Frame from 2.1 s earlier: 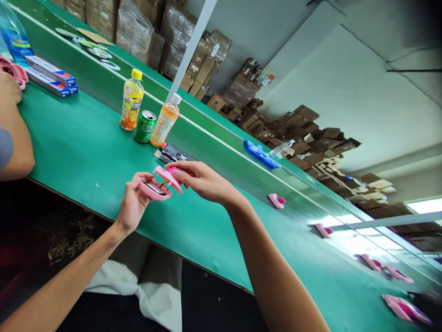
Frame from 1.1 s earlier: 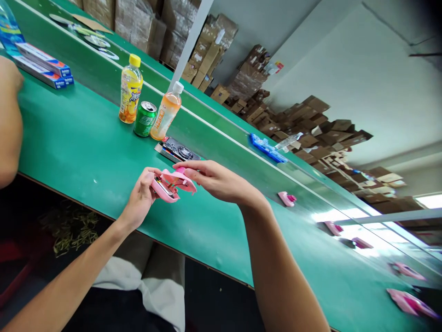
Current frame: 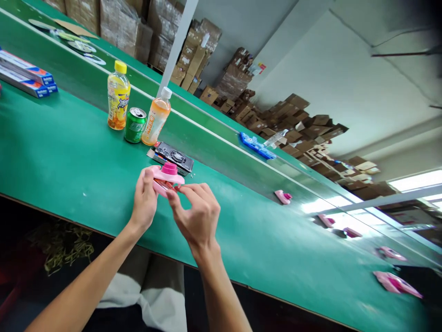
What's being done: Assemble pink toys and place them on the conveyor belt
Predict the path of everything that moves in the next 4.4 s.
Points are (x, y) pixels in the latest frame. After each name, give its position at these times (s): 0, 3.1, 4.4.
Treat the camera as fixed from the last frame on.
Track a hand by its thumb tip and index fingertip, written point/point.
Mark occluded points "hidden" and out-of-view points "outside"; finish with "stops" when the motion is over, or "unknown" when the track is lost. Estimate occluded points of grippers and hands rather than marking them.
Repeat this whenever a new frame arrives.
pink toy camera: (166, 179) (233, 156) (245, 173)
pink toy camera: hidden (101, 163) (170, 223)
left hand: (147, 167)/(161, 168) (104, 189)/(97, 176) (172, 201)/(169, 200)
right hand: (168, 183)/(173, 194) (229, 155)/(231, 161) (170, 194)/(164, 193)

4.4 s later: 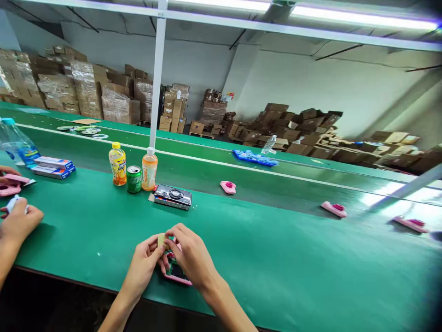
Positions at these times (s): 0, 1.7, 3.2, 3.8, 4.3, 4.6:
pink toy camera: (175, 267) (183, 253) (181, 247) (180, 248) stops
left hand: (171, 242)/(173, 242) (174, 263)/(173, 251) (166, 254)/(170, 256) (170, 275)/(174, 257) (171, 273)/(173, 263) (173, 272)/(172, 262)

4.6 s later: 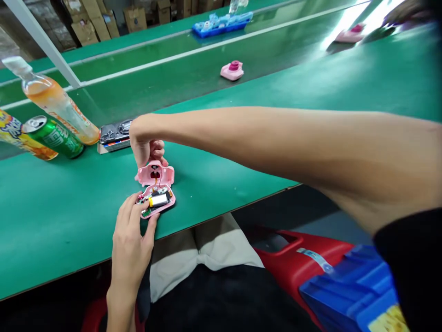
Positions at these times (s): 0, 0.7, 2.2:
pink toy camera: (155, 188) (113, 180) (108, 157)
left hand: (155, 213)/(151, 204) (74, 186)/(106, 161) (79, 164)/(93, 146)
right hand: (118, 147)/(152, 159) (107, 173)/(115, 159) (114, 166)/(117, 153)

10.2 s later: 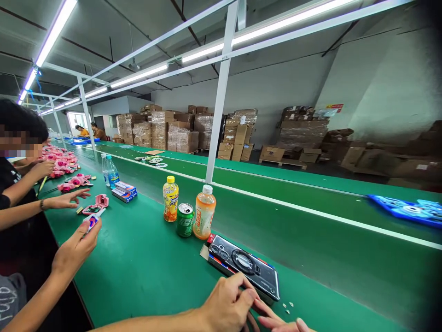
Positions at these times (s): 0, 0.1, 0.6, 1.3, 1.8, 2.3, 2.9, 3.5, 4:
pink toy camera: (96, 205) (96, 205) (96, 205) (149, 258) (160, 265) outside hidden outside outside
left hand: (256, 287)/(259, 299) (257, 289)/(259, 299) (257, 291)/(257, 299) (129, 245)/(122, 242) (143, 276)/(140, 269) (164, 318)/(167, 315) outside outside outside

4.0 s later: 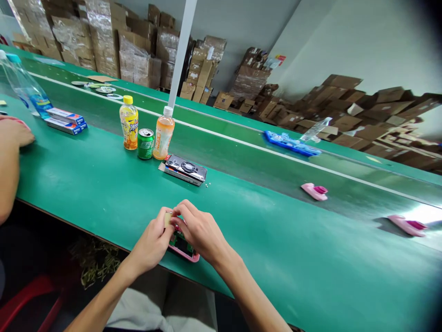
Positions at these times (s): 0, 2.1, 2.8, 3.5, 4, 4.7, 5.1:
pink toy camera: (183, 243) (186, 215) (184, 218) (180, 217) (181, 219) (178, 210) (186, 219)
left hand: (174, 219)/(176, 222) (180, 232)/(178, 223) (186, 244)/(182, 226) (171, 230)/(177, 224) (174, 245)/(180, 231) (175, 237)/(180, 232) (178, 238)/(181, 230)
right hand: (174, 216)/(174, 216) outside (190, 238)/(180, 237) (201, 231)/(184, 227) (195, 234)/(181, 226) (187, 186)/(190, 200) (169, 207)/(185, 208)

